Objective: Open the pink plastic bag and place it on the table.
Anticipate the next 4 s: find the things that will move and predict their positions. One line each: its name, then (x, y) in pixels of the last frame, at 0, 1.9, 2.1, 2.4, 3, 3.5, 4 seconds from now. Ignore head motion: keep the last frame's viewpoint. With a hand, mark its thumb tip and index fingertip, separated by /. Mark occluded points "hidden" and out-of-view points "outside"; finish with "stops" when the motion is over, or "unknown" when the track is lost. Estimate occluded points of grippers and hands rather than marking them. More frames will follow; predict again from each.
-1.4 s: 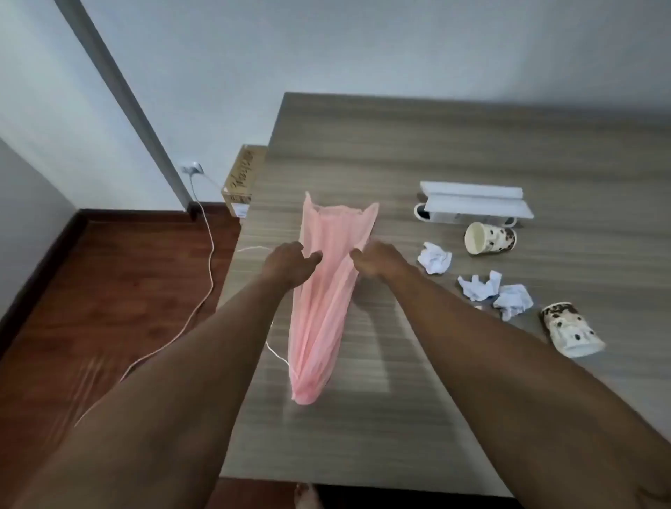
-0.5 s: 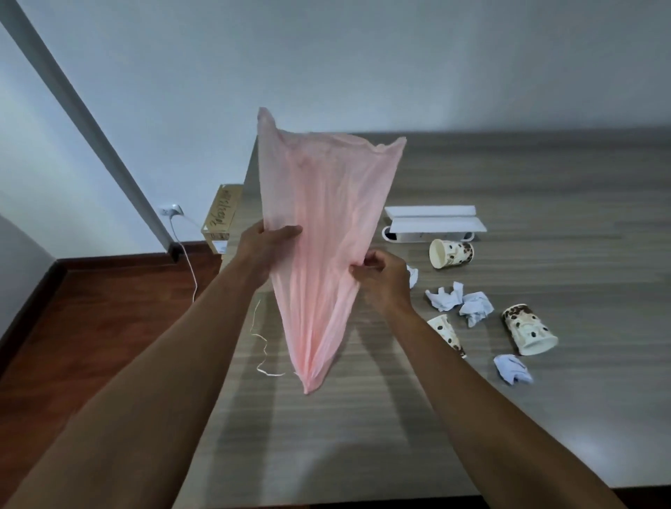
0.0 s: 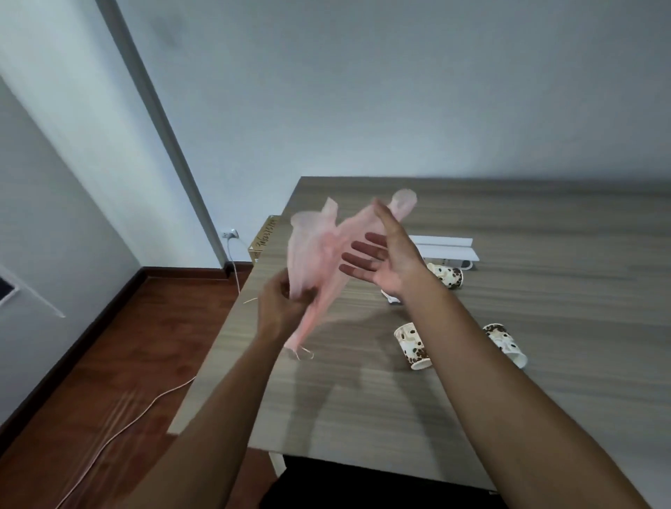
pink plastic bag: (325, 257) (297, 262) (311, 252) (313, 273) (303, 270) (285, 295) (287, 313)
right hand: (366, 206)/(358, 237) (363, 206)/(358, 204) (360, 194)/(355, 192) (333, 209)/(325, 207) (363, 252)/(373, 244) (347, 246)/(337, 254) (315, 260)/(314, 256)

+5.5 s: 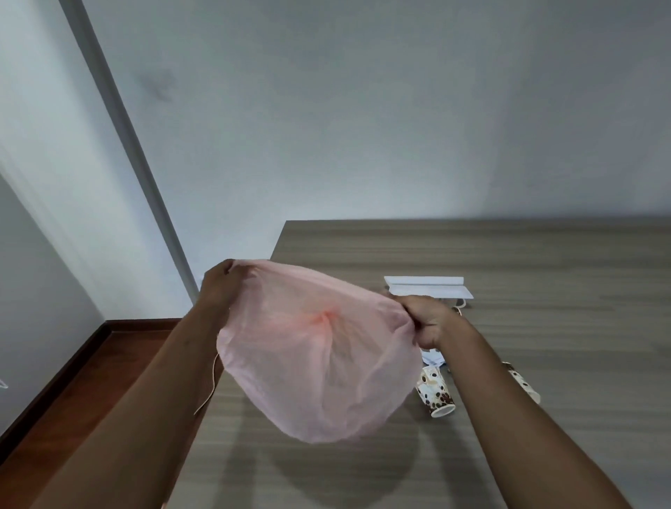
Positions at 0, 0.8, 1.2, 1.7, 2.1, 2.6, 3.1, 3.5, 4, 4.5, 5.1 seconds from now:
pink plastic bag: (320, 346) (326, 384) (323, 348) (322, 343) (302, 336) (292, 318) (322, 375) (332, 330) (321, 365) (318, 342) (286, 366)
left hand: (244, 266)/(253, 271) (292, 275)/(294, 275) (256, 258)/(259, 256) (231, 260)/(233, 260) (210, 273)/(215, 285) (234, 296)/(192, 290) (349, 332)/(317, 320) (272, 275)/(269, 279) (310, 318)/(295, 276) (262, 267)/(273, 267) (286, 313)/(276, 297)
right hand: (375, 301)/(370, 309) (353, 320)/(348, 324) (370, 301)/(356, 313) (375, 291)/(370, 322) (378, 313)/(379, 311) (379, 291)/(375, 291) (359, 289)/(360, 293) (400, 299)/(386, 290) (351, 272)/(348, 280) (376, 311)/(374, 302) (354, 313)/(354, 318)

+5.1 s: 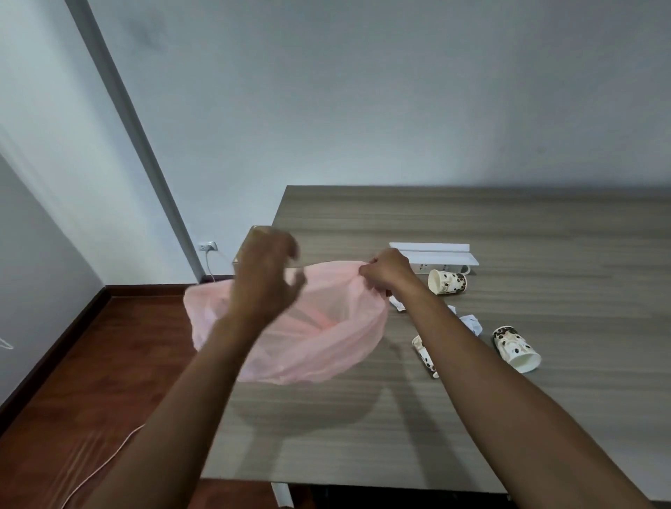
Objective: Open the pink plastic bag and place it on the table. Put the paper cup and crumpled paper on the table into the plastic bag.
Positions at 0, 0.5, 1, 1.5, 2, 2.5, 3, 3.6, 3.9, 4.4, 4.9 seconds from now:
pink plastic bag: (299, 325) (348, 339) (365, 361) (381, 366) (351, 336) (352, 353) (357, 360) (376, 334) (377, 331) (388, 348) (415, 382)
patterned paper cup: (426, 357) (426, 357) (426, 357) (426, 357) (426, 357) (426, 357) (426, 357) (426, 357) (426, 357) (426, 357) (522, 336)
left hand: (302, 272)/(291, 256) (331, 359)/(340, 300) (338, 395)/(311, 375) (382, 383)/(374, 364) (309, 348)/(300, 323) (326, 387)/(335, 320) (360, 319)/(337, 280) (342, 295)/(329, 253) (319, 280)/(320, 271) (320, 308)/(312, 291) (354, 332)/(347, 340)
right hand: (368, 274)/(367, 279) (367, 293)/(386, 263) (388, 359)/(394, 334) (397, 354)/(383, 314) (400, 335)/(391, 325) (409, 358)/(377, 340) (407, 419)/(358, 393) (393, 333)/(383, 319) (427, 277)/(423, 275) (472, 358)/(485, 337) (474, 360)/(482, 331)

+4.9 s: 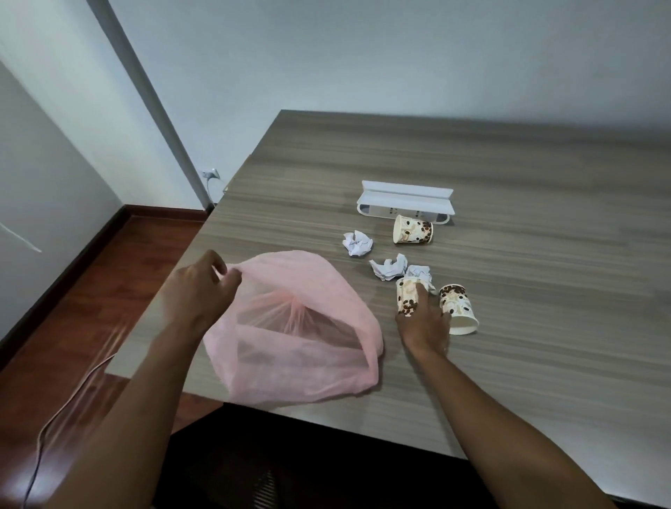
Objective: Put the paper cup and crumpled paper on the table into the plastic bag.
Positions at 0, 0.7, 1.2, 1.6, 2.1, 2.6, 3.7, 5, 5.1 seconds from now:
pink plastic bag: (296, 327) (292, 294) (278, 280) (281, 280) (288, 277) (295, 284) (317, 285) (328, 283) (330, 283)
patterned paper cup: (410, 296) (287, 297) (289, 289) stops
crumpled white paper: (358, 244) (358, 244) (358, 244) (358, 244) (353, 242) (357, 210) (325, 262) stops
crumpled white paper: (389, 268) (389, 268) (389, 268) (389, 268) (389, 268) (389, 268) (393, 254) (319, 268) (312, 260)
left hand: (233, 269)/(224, 276) (247, 223)/(247, 226) (236, 222)/(236, 224) (244, 225)/(243, 227) (254, 232)/(252, 234) (257, 236)/(257, 239) (280, 239)/(281, 240) (289, 231)/(289, 235) (290, 232)/(291, 235)
right hand: (400, 314)/(419, 287) (287, 331)/(294, 287) (274, 280)/(278, 271) (357, 242)/(359, 239) (353, 249)/(348, 245) (348, 217)/(357, 215) (394, 248)/(398, 243) (313, 280)/(323, 266) (301, 271)/(315, 251)

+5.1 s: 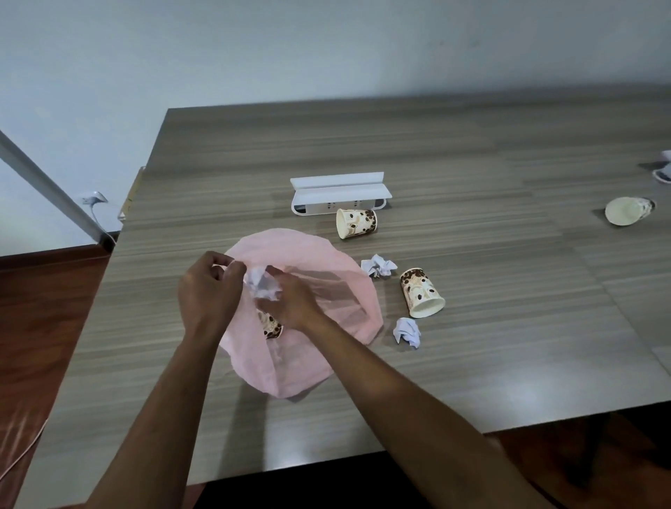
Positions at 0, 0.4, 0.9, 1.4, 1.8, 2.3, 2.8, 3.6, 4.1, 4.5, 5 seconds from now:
pink plastic bag: (299, 312) (299, 311) (307, 286) (307, 286) (301, 294) (317, 306) (288, 301) (290, 314) (296, 318) (305, 318) (305, 320)
patterned paper cup: (356, 224) (356, 224) (350, 221) (355, 218) (317, 261) (317, 283) (317, 298) stops
crumpled white paper: (379, 267) (379, 267) (379, 267) (379, 267) (379, 267) (379, 267) (371, 266) (334, 298) (296, 277) stops
crumpled white paper: (407, 332) (407, 332) (407, 332) (407, 332) (407, 332) (407, 332) (407, 332) (407, 332) (407, 332) (403, 337) (399, 344)
left hand: (236, 265)/(236, 268) (241, 258)/(242, 259) (257, 237)/(258, 239) (249, 240)/(250, 245) (235, 252)/(234, 258) (257, 268)/(258, 271) (192, 262)/(194, 266) (243, 266)/(241, 269) (263, 273)/(262, 279) (282, 273)/(281, 280) (245, 277)/(244, 282)
right hand: (257, 303)/(266, 275) (295, 280)/(288, 274) (351, 233)/(360, 206) (349, 236)/(365, 217) (328, 282)/(333, 258) (306, 309)/(315, 294) (377, 265)/(377, 249) (327, 290)/(322, 282) (310, 302)/(304, 298) (383, 328)/(394, 315) (402, 344)/(395, 335)

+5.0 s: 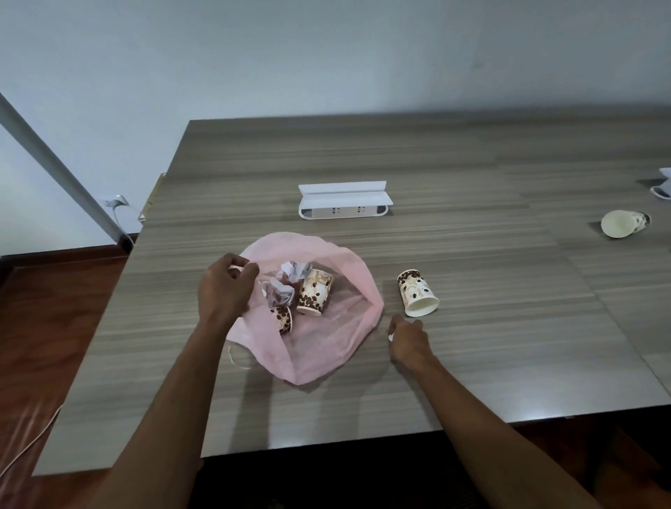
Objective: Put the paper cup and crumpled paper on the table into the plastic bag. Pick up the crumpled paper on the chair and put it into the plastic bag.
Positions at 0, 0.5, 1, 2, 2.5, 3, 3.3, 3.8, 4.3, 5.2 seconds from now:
pink plastic bag: (304, 306) (307, 311) (311, 309) (327, 300) (321, 298) (311, 260) (342, 261) (402, 260) (408, 289) (376, 314)
patterned paper cup: (281, 319) (281, 319) (281, 319) (281, 319) (281, 319) (318, 310) (341, 314) (388, 314) (389, 330) hidden
patterned paper cup: (315, 292) (315, 292) (315, 292) (315, 292) (315, 292) (338, 273) (375, 267) (433, 278) (452, 293) (390, 337)
patterned paper cup: (417, 293) (417, 293) (417, 293) (311, 289) (278, 275) (278, 280) (320, 284) (375, 284) (376, 296) hidden
crumpled white paper: (294, 272) (294, 272) (294, 272) (294, 272) (294, 272) (305, 267) (341, 271) (387, 272) (403, 276) (364, 301)
crumpled white paper: (392, 337) (282, 311) (294, 297) (294, 297) (294, 297) (314, 291) (357, 296) (416, 299) (423, 309) (356, 352)
left hand: (252, 264)/(251, 269) (254, 274)/(254, 278) (276, 271)/(277, 277) (272, 257)/(272, 260) (256, 259)/(257, 264) (225, 246)/(225, 252) (245, 244)/(246, 250) (313, 240)/(314, 246) (312, 270)/(303, 276) (267, 377)/(256, 337)
right hand: (396, 338)/(390, 330) (277, 307)/(276, 299) (355, 278)/(361, 278) (315, 272)/(327, 284) (370, 308)/(402, 313) (395, 226)/(394, 232) (434, 206)/(434, 213) (502, 225)/(501, 230) (485, 272)/(502, 274) (383, 390)/(416, 383)

